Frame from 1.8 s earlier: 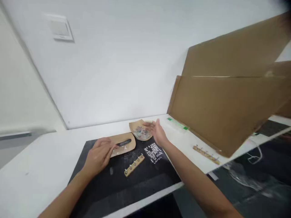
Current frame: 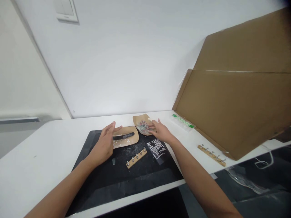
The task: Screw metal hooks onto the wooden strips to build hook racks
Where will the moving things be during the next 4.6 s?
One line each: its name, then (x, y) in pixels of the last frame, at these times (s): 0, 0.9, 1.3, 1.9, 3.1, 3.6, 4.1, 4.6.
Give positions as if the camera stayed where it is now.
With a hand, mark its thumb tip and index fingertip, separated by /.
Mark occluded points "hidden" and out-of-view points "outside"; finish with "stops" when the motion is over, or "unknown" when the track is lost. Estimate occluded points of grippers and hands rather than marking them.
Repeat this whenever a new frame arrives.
left hand: (112, 140)/(115, 122) (117, 141)/(119, 125) (117, 141)/(122, 127) (117, 142)/(124, 130) (123, 143)/(127, 134) (129, 145)/(130, 139) (126, 145)/(129, 142) (121, 149)/(126, 150)
right hand: (149, 132)/(149, 127) (148, 127)/(151, 128) (149, 126)/(155, 127) (148, 127)/(154, 126) (143, 126)/(145, 123) (132, 136)/(135, 133) (131, 140)/(135, 135) (131, 141)/(135, 138)

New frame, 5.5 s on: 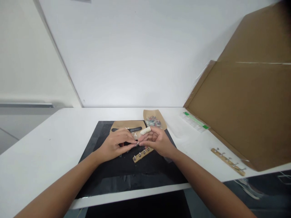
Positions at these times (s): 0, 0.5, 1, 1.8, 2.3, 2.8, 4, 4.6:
left hand: (135, 145)/(138, 143) (133, 145)/(137, 144) (134, 145)/(135, 146) (129, 148)/(131, 145) (127, 143)/(125, 145) (128, 144)/(124, 148) stops
right hand: (139, 145)/(143, 137) (138, 144)/(139, 137) (137, 151)/(136, 138) (139, 163)/(138, 154) (139, 159)/(136, 153) (138, 158)/(135, 153) (138, 162)/(135, 153) (136, 163)/(137, 155)

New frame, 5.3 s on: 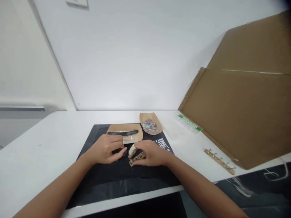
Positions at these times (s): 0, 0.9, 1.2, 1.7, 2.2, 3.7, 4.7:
left hand: (124, 148)/(121, 152) (127, 158)/(130, 158) (128, 162)/(133, 163) (129, 163)/(130, 166) (129, 163)/(132, 163) (127, 150)/(127, 151) (126, 147)/(126, 149)
right hand: (132, 168)/(132, 157) (132, 169)/(136, 152) (133, 168)/(135, 152) (132, 169)/(137, 152) (132, 168)/(135, 152) (150, 129)/(158, 124) (148, 130)/(156, 122)

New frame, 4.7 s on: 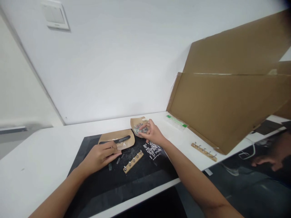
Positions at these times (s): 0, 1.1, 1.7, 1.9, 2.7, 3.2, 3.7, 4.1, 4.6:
left hand: (118, 154)/(118, 155) (117, 152)/(118, 153) (113, 145)/(117, 144) (113, 143)/(117, 141) (101, 144)/(98, 123) unknown
right hand: (138, 134)/(145, 125) (139, 135)/(145, 128) (140, 133)/(146, 127) (140, 132)/(147, 126) (176, 125)/(178, 125) (168, 129)/(172, 127) (161, 134)/(169, 133) (154, 144)/(163, 139) (152, 154)/(158, 147)

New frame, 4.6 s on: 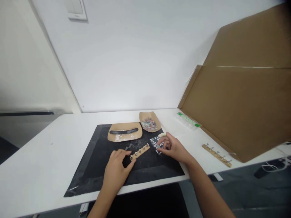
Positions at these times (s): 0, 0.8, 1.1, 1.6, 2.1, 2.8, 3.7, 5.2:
left hand: (133, 159)/(131, 154) (134, 161)/(133, 156) (136, 160)/(135, 158) (133, 159)/(135, 160) (134, 160)/(135, 162) (134, 159)/(135, 160) (134, 160)/(133, 160) (116, 153)/(118, 153)
right hand: (158, 149)/(165, 143) (153, 151)/(161, 143) (139, 161)/(139, 151) (135, 160)/(133, 151) (136, 160)/(134, 153) (138, 147)/(140, 141) (154, 137)/(159, 134) (199, 123)/(179, 116)

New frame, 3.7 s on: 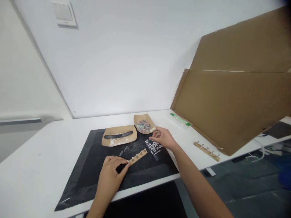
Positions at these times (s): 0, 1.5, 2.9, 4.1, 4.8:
left hand: (130, 163)/(129, 163) (111, 158)/(114, 157) (117, 160)/(117, 163) (119, 158)/(120, 160) (121, 160)/(122, 160)
right hand: (149, 138)/(154, 135) (189, 122)/(170, 117) (146, 128)/(146, 127) (145, 121)/(146, 120) (145, 123)/(148, 123)

